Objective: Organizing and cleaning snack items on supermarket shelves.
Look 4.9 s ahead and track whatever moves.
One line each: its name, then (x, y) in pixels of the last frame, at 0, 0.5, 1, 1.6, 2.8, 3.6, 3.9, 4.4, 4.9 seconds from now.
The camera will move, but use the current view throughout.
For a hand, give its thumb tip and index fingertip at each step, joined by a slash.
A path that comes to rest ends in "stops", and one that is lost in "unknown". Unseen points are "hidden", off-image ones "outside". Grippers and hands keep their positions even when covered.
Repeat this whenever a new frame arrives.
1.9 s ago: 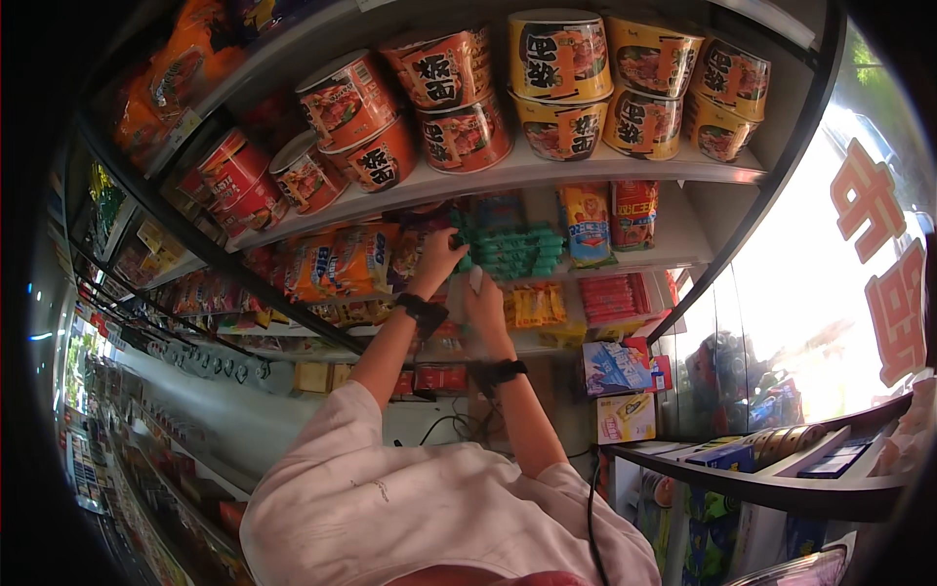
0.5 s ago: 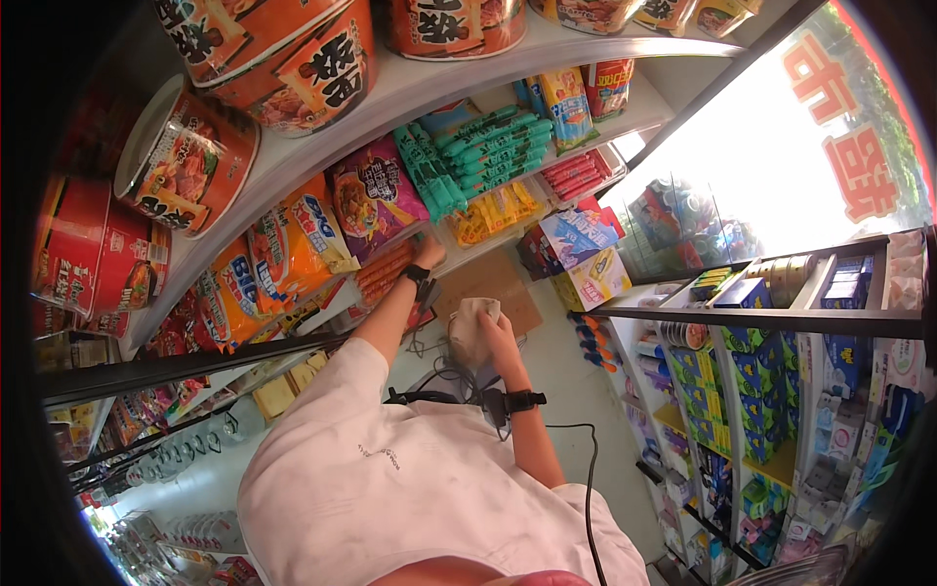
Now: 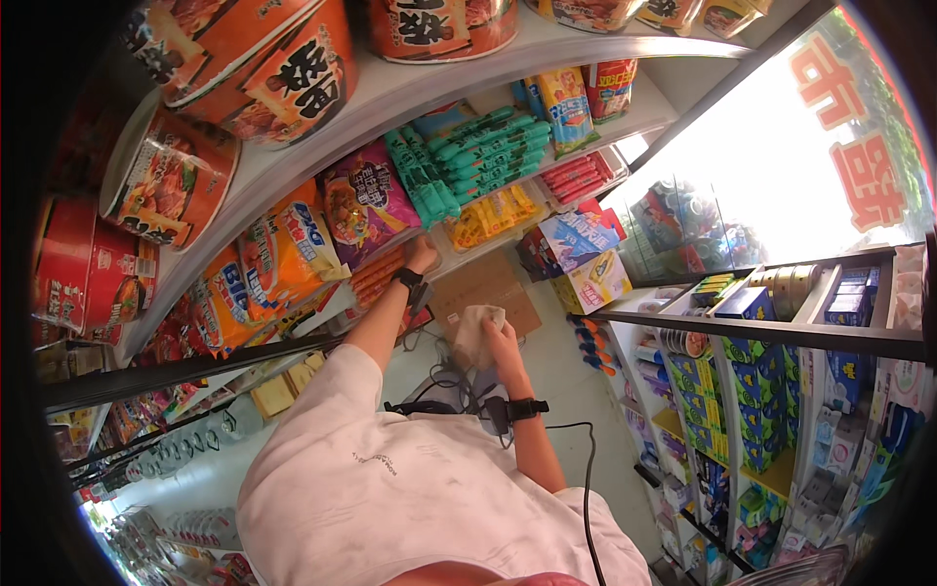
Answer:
gray-white cleaning cloth: (473, 334) (453, 285) (476, 280) (579, 324) (582, 437) (521, 362) (536, 325) (594, 331) (577, 212)
teal wrapped sausage stick: hidden (442, 288) (440, 321) (490, 360) (556, 415) (535, 384) (524, 354) (549, 362) (577, 229)
left hand: (432, 253)/(431, 251) (441, 298)/(438, 288) (427, 336)/(437, 316) (474, 372)/(482, 345) (522, 400)/(542, 378) (496, 390)/(486, 348) (510, 390)/(505, 375) (533, 368)/(535, 377) (570, 282)/(553, 261)
right hand: (487, 317)/(481, 316) (454, 271)/(442, 271) (514, 259)/(479, 263) (619, 295)/(581, 286) (583, 432)/(566, 418) (534, 342)/(519, 333) (569, 318)/(548, 300) (630, 275)/(610, 306) (596, 216)/(589, 201)

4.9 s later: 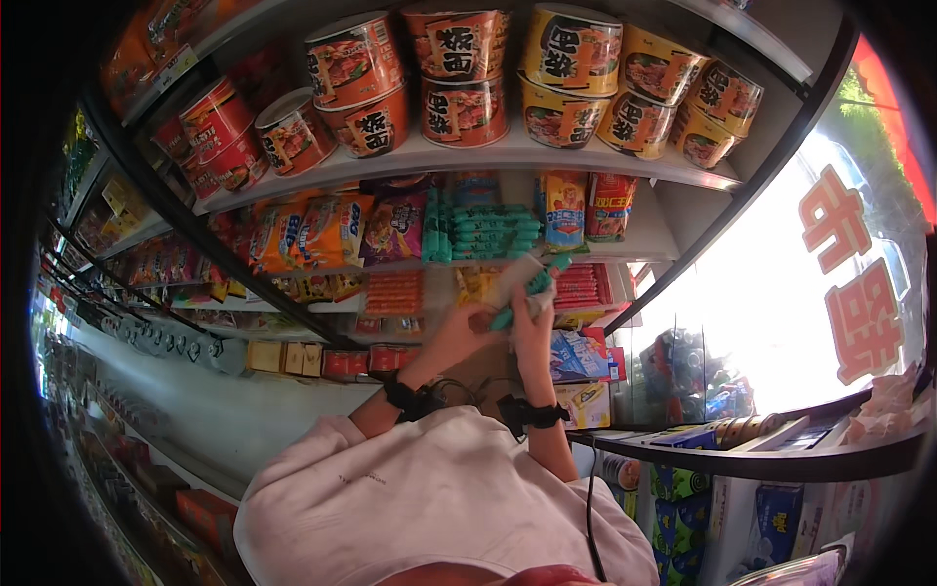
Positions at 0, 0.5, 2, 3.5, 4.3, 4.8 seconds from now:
gray-white cleaning cloth: (523, 283) (520, 319) (494, 222) (429, 312) (442, 356) (475, 459)
teal wrapped sausage stick: (521, 299) (485, 287) (469, 210) hidden hidden hidden
orange wrapped sausage stick: hidden hidden hidden (409, 317) (435, 363) (510, 455)
left hand: (502, 339)/(498, 320) (476, 279)/(473, 254) (456, 212)/(466, 203) (401, 320)/(398, 312) (418, 367)/(423, 360) (454, 470)/(455, 468)
right hand: (534, 289)/(538, 280) (512, 306)/(511, 292) (499, 240)/(506, 206) (420, 319)/(435, 311) (472, 332)/(451, 340) (523, 443)/(497, 445)

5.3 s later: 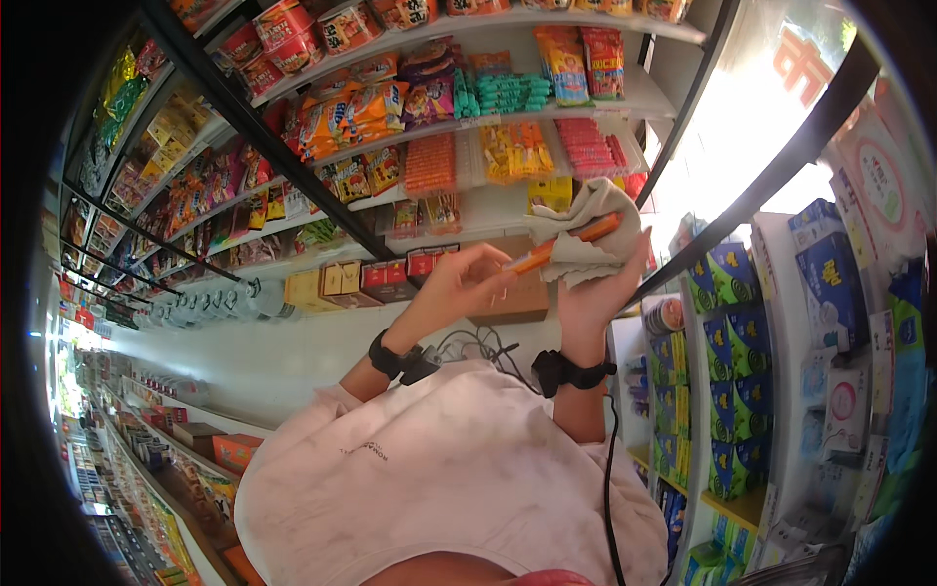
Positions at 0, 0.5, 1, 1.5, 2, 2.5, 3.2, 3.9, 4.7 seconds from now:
gray-white cleaning cloth: (589, 234) (655, 301) (651, 297) (550, 278) (508, 268) (464, 230) (469, 196) (609, 139) (610, 111)
orange wrapped sausage stick: (564, 245) (605, 325) (625, 308) (587, 248) (499, 233) (426, 167) (446, 140) (569, 119) (613, 93)
left hand: (513, 279)/(511, 272) (549, 338)/(556, 321) (548, 322)/(555, 315) (531, 319)/(537, 288) (495, 234)/(499, 223) (431, 164)/(449, 160) (437, 134)/(449, 136) (550, 133)/(544, 136) (598, 104)/(596, 98)
right hand: (650, 231)/(616, 204) (691, 287)/(657, 294) (692, 313)/(675, 274) (565, 259)/(561, 242) (501, 264)/(514, 260) (453, 201)/(457, 217) (468, 177)/(472, 177) (600, 129)/(592, 135) (610, 120)/(619, 101)

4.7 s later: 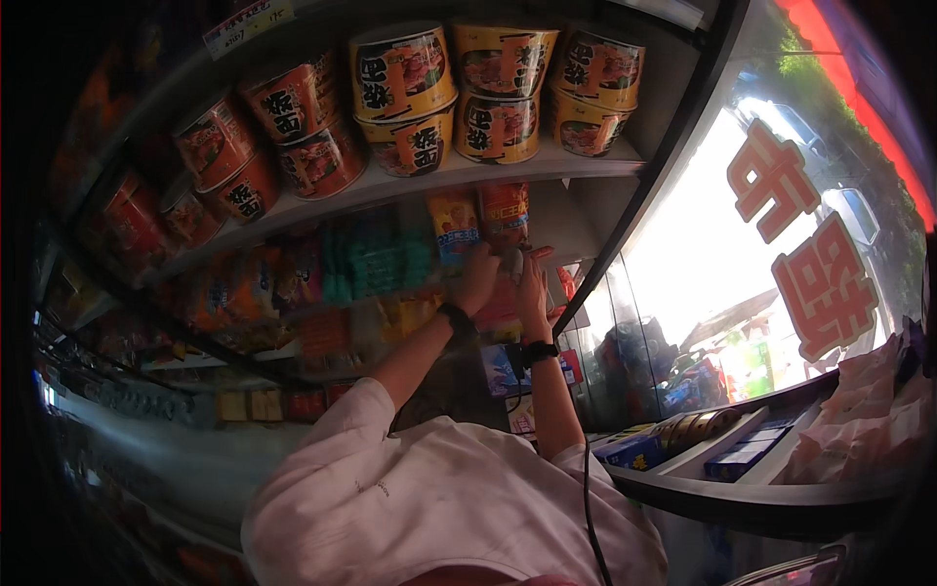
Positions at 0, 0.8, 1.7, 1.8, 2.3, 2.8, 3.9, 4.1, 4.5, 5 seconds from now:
gray-white cleaning cloth: (515, 264) (443, 323) (358, 338) (358, 340) (360, 366) (308, 348) (390, 434) (382, 458) (409, 508) (420, 448)
orange wrapped sausage stick: hidden hidden (338, 346) (339, 348) (340, 358) (303, 356) (388, 401) (373, 433) (376, 463) (409, 454)
left hand: (500, 259)/(498, 251) (363, 352)/(366, 361) (326, 349)/(328, 337) (325, 350)/(326, 340) (319, 365)/(324, 358) (289, 377)/(294, 371) (345, 421)/(353, 395) (363, 425)/(366, 396) (356, 453)/(373, 429) (398, 478)/(408, 433)
right hand: (516, 276)/(527, 248) (432, 322)/(434, 314) (350, 349)/(361, 337) (351, 347)/(361, 337) (373, 336)/(365, 335) (322, 339)/(320, 330) (381, 428)/(391, 413) (374, 453)/(383, 435) (403, 485)/(392, 476) (431, 430)/(424, 421)

